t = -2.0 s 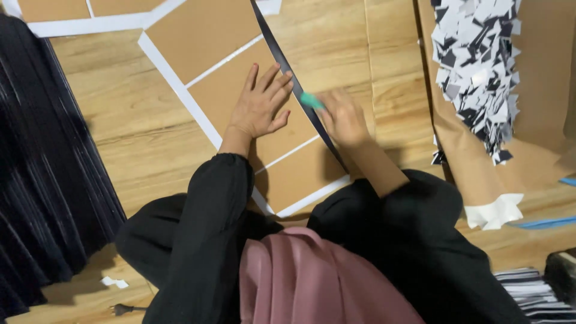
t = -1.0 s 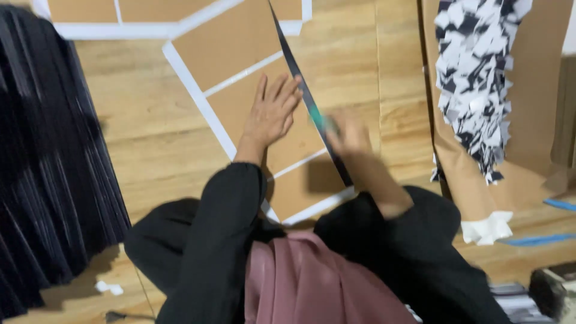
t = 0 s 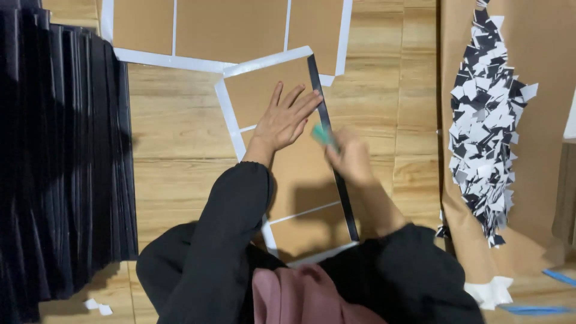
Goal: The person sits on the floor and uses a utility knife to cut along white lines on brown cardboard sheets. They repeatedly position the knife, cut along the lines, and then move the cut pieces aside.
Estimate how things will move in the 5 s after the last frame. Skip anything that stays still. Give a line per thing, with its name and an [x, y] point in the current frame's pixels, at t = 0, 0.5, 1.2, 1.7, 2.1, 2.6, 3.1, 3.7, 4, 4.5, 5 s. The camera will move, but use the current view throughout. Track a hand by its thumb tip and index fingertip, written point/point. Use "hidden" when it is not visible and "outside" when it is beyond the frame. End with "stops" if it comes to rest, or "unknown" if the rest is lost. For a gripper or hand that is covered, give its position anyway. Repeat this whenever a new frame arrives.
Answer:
green plastic hand tool: [323, 136] [320, 119] [305, 80] [335, 201] [366, 210] [405, 203] [407, 212] [407, 212] [407, 212] [407, 212] [407, 206]
three-panel cardboard sheet with paper border: [288, 162] [291, 159] [293, 152] [296, 151] [300, 169] [284, 160] [349, 180] [280, 176] [277, 170] [272, 175] [270, 173]
left hand: [305, 117]/[321, 94] [305, 115]/[318, 88] [305, 115]/[311, 94] [300, 112]/[313, 88] [316, 168]/[330, 111] [323, 191]/[341, 176] [328, 153]/[303, 116] [295, 186]/[319, 147] [291, 184]/[326, 154] [308, 198]/[317, 158] [318, 203]/[329, 175]
right hand: [329, 138]/[331, 131] [324, 127]/[326, 121] [315, 79]/[316, 72] [341, 204]/[340, 198] [379, 225]/[379, 222] [418, 213]/[442, 207] [433, 215]/[390, 194] [343, 213]/[353, 182] [346, 216]/[345, 184] [343, 214]/[338, 186] [397, 209]/[412, 194]

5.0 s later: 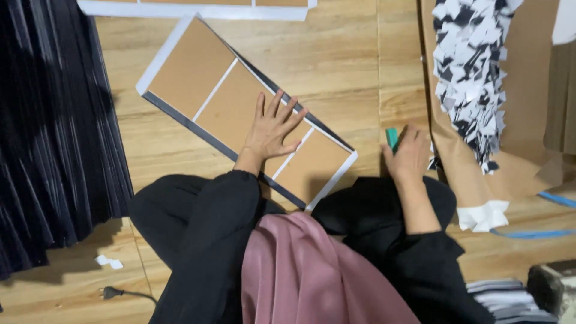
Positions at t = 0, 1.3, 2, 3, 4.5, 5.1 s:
green plastic hand tool: [392, 140] [306, 114] [260, 89] [192, 30] [404, 133] [404, 133]
three-panel cardboard sheet with paper border: [248, 112] [242, 118] [235, 117] [232, 115] [229, 106] [240, 97]
left hand: [300, 141]/[308, 109] [251, 92]/[249, 60] [232, 82]/[237, 62] [226, 72]/[225, 73] [289, 105]/[283, 70] [299, 125]/[342, 104]
right hand: [382, 142]/[397, 125] [308, 120]/[307, 109] [264, 88]/[265, 81] [196, 35]/[192, 20] [326, 142]/[332, 127] [363, 127]/[372, 114]

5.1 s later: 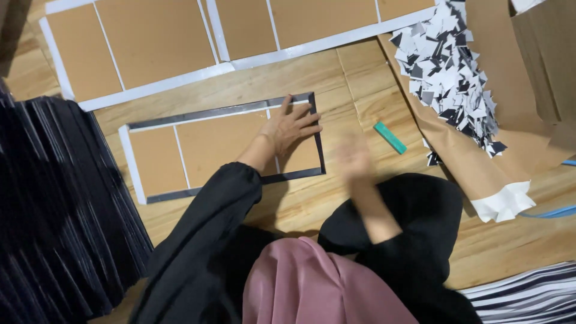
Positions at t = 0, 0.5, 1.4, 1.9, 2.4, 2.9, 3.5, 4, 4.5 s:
green plastic hand tool: [390, 138] [296, 96] [296, 108] [369, 154] [381, 155] [381, 155] [381, 155] [356, 143] [311, 141]
three-panel cardboard sheet with paper border: [225, 147] [216, 152] [212, 157] [218, 156] [244, 188] [234, 167] [230, 162] [221, 170] [218, 167]
left hand: [286, 156]/[321, 127] [298, 150]/[306, 127] [292, 143]/[292, 107] [292, 167]/[323, 142] [202, 123]/[196, 116] [121, 179]/[102, 174] [302, 173]/[314, 118] [302, 163]/[309, 129] [297, 151]/[300, 129]
right hand: [343, 146]/[349, 131] [299, 106]/[302, 96] [298, 117]/[301, 110] [365, 161]/[375, 150] [403, 151]/[390, 137] [357, 142]/[339, 131] [315, 158]/[313, 121] [351, 150]/[361, 132] [318, 152]/[318, 142]

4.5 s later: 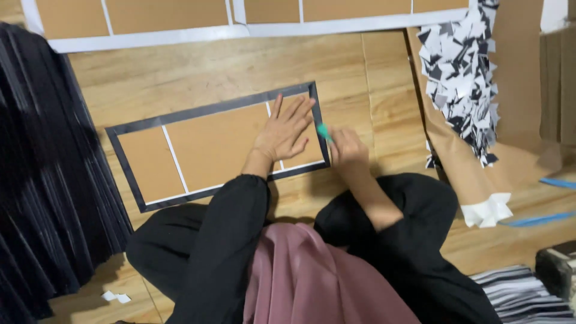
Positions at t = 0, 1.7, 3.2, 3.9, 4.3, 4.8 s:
green plastic hand tool: [324, 132] [360, 173] hidden [381, 180] stops
three-panel cardboard sheet with paper border: [356, 13] [356, 13] outside [265, 145] [228, 173] [238, 150]
left hand: [310, 140]/[315, 117] [239, 140]/[216, 91] [168, 264]/[146, 239] [229, 146]/[208, 142] [242, 155]/[229, 117] [241, 143]/[258, 106]
right hand: [328, 144]/[329, 134] [359, 185]/[366, 161] [383, 13]/[384, 30] [320, 162]/[339, 145] [311, 167]/[324, 140] [368, 148]/[361, 117]

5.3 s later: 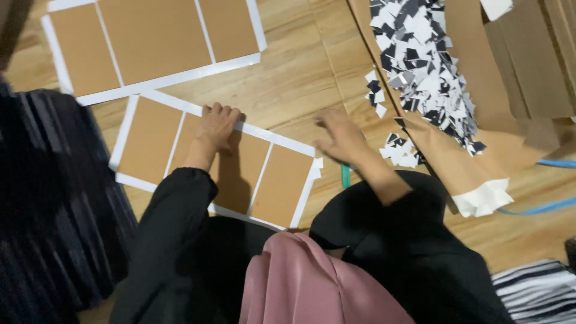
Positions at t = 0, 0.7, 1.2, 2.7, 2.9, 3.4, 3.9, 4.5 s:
green plastic hand tool: [346, 176] [346, 176] [346, 176] [346, 176] [346, 176] [345, 157] [272, 161] [253, 162]
three-panel cardboard sheet with paper border: [218, 162] [211, 166] [213, 162] [210, 166] [208, 166] [198, 161] [190, 159] [184, 160]
left hand: [228, 151]/[234, 119] [226, 155]/[235, 118] [226, 155]/[226, 123] [200, 146]/[208, 116] [220, 168]/[227, 124] [249, 163]/[244, 136] [244, 159]/[237, 139] [231, 153]/[230, 141]
right hand: [316, 145]/[315, 118] [274, 163]/[267, 135] [315, 183]/[314, 154] [288, 162]/[280, 137] [286, 161]/[274, 149] [344, 163]/[353, 148] [287, 163]/[287, 159] [269, 162]/[270, 158]

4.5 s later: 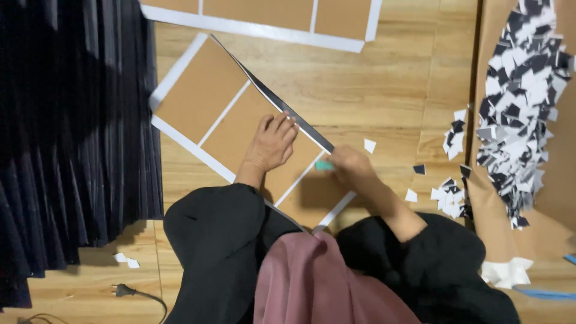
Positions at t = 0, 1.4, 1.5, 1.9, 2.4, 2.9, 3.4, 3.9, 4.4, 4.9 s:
green plastic hand tool: [325, 166] [234, 75] [235, 92] [204, 53] [279, 124] [351, 171] [351, 150] [453, 173] [449, 187] [449, 187]
three-panel cardboard sheet with paper border: [255, 137] [242, 135] [242, 133] [242, 138] [244, 130] [261, 140] [267, 151] [292, 161] [316, 83] [292, 156]
left hand: [292, 141]/[296, 128] [248, 106]/[241, 78] [245, 105]/[239, 76] [244, 105]/[236, 81] [249, 105]/[242, 71] [251, 105]/[245, 77] [313, 181]/[332, 149] [330, 184]/[334, 160] [241, 39]/outside [315, 170]/[317, 126]
right hand: [328, 165]/[329, 162] [255, 87]/[257, 77] [258, 103]/[258, 97] [224, 67]/[223, 53] [291, 131]/[293, 124] [345, 174]/[352, 166] [344, 156]/[352, 137] [452, 178]/[469, 165] [460, 180]/[404, 159] [357, 176]/[362, 146]

